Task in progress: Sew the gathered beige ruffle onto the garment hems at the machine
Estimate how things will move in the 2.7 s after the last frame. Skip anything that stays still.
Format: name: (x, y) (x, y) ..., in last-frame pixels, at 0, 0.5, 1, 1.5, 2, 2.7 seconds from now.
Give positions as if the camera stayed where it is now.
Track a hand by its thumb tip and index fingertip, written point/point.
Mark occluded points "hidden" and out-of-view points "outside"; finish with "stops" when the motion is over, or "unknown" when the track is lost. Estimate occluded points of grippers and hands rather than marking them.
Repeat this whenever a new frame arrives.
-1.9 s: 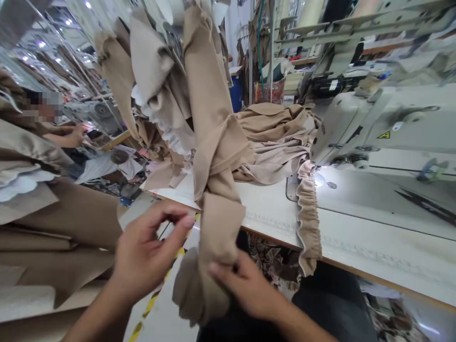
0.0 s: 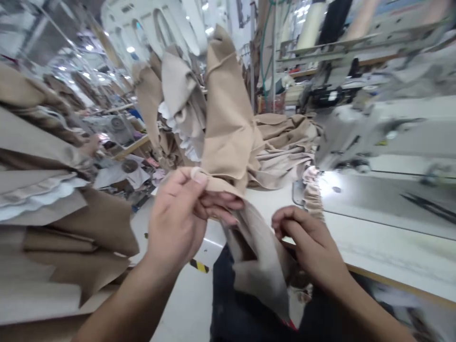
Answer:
beige garment with gray-beige hem panel: (235, 190) (251, 196) (256, 196) (224, 186) (224, 183) (234, 182)
gathered beige ruffle strip: (313, 198) (313, 198) (313, 198) (313, 198) (313, 198) (351, 209)
left hand: (217, 174)/(207, 185) (230, 160)/(231, 166) (245, 163)/(238, 157) (247, 169)/(243, 166) (283, 186)/(281, 178) (296, 185)/(293, 180)
right hand: (275, 226)/(273, 232) (242, 277)/(265, 228) (307, 234)/(303, 249) (281, 205)/(275, 196) (268, 256)/(269, 248) (323, 221)/(334, 208)

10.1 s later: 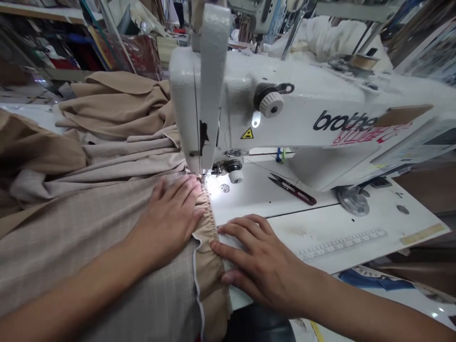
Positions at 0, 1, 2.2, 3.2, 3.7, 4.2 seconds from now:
beige garment with gray-beige hem panel: (82, 228) (67, 223) (62, 234) stops
gathered beige ruffle strip: (209, 256) (204, 249) (204, 290) (208, 284) (215, 266) (209, 243)
left hand: (204, 209)/(203, 187) (156, 199)/(152, 180) outside outside unknown
right hand: (222, 276)/(212, 247) (212, 234)/(204, 212) outside outside (236, 263)/(210, 242) (230, 248)/(213, 235)

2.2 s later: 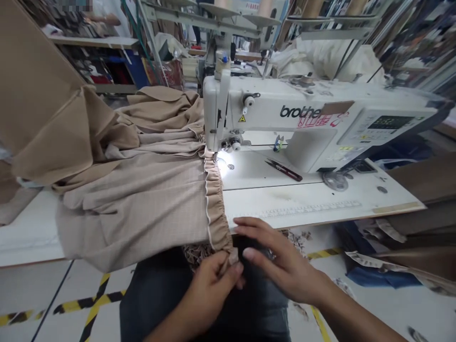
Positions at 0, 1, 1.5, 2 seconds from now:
gathered beige ruffle strip: (216, 209) (218, 208) (222, 206) (219, 195)
left hand: (242, 255)/(247, 283) (229, 266)/(228, 291) unknown
right hand: (249, 254)/(235, 234) (237, 263)/(236, 267) (236, 204)/(220, 194) (232, 198)/(222, 192)

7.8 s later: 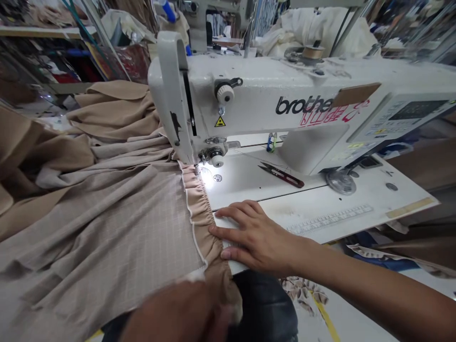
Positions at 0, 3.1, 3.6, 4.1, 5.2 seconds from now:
beige garment with gray-beige hem panel: (82, 228) (82, 228) (82, 228) (82, 228) (104, 197)
gathered beige ruffle strip: (205, 233) (193, 240) (195, 241) (199, 231) (205, 217)
right hand: (220, 255)/(209, 230) (209, 224)/(197, 210) (208, 225)/(198, 212) (208, 227)/(198, 214) (208, 204)/(196, 200)

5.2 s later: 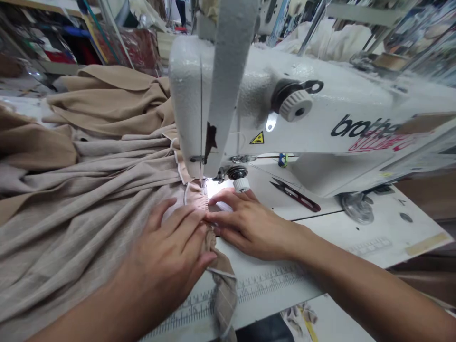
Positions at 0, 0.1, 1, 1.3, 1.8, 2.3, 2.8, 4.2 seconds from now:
beige garment with gray-beige hem panel: (78, 219) (80, 216) (93, 203) (101, 200) (77, 192) (19, 213) hidden hidden
gathered beige ruffle strip: (212, 245) (209, 242) (209, 234) (208, 227) (207, 229) (202, 255) hidden outside
dark red thread snips: (296, 195) (296, 195) (296, 195) (296, 195) (296, 195) (286, 190) outside hidden
left hand: (209, 238)/(209, 224) (202, 236)/(208, 232) (215, 238)/(206, 203) (215, 229)/(202, 194) (203, 213)/(199, 186) (200, 205)/(201, 200) unknown
right hand: (215, 227)/(200, 220) (219, 225)/(201, 218) (215, 228)/(204, 214) (213, 219)/(203, 203) (236, 222)/(226, 204) (296, 200)/(286, 188) outside unknown

